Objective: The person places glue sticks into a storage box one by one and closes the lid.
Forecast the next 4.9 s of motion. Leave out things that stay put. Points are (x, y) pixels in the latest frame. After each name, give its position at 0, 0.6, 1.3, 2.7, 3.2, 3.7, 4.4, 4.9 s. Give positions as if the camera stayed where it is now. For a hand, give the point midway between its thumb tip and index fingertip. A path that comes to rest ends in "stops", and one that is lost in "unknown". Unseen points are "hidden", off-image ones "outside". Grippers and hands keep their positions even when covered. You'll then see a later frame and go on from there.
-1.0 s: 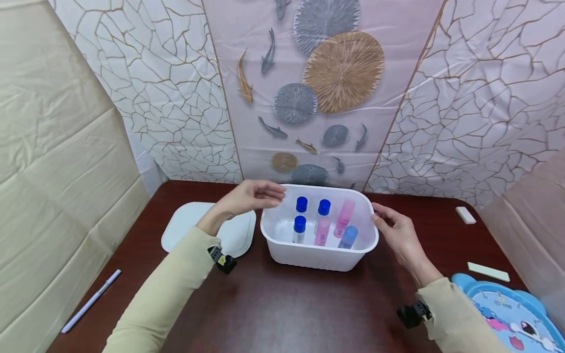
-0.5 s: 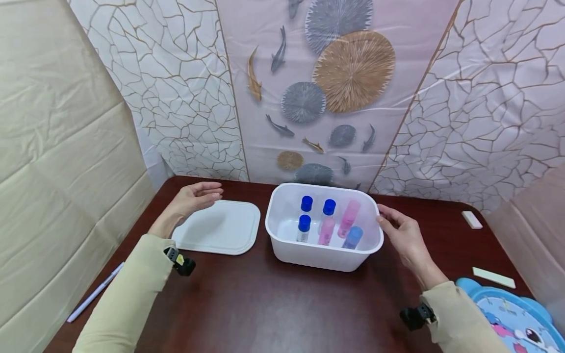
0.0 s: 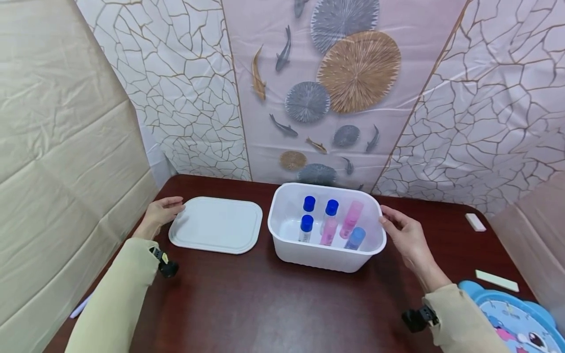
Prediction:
white plastic storage box lid: (215, 225) (215, 225) (214, 225) (227, 205) (248, 192) (294, 171) (323, 188) (326, 206)
left hand: (191, 201) (183, 216) (180, 220) (194, 192) (200, 184) (231, 165) (266, 172) (277, 198)
right hand: (385, 210) (385, 212) (388, 198) (274, 210) (309, 203) (362, 189) (390, 191) (386, 206)

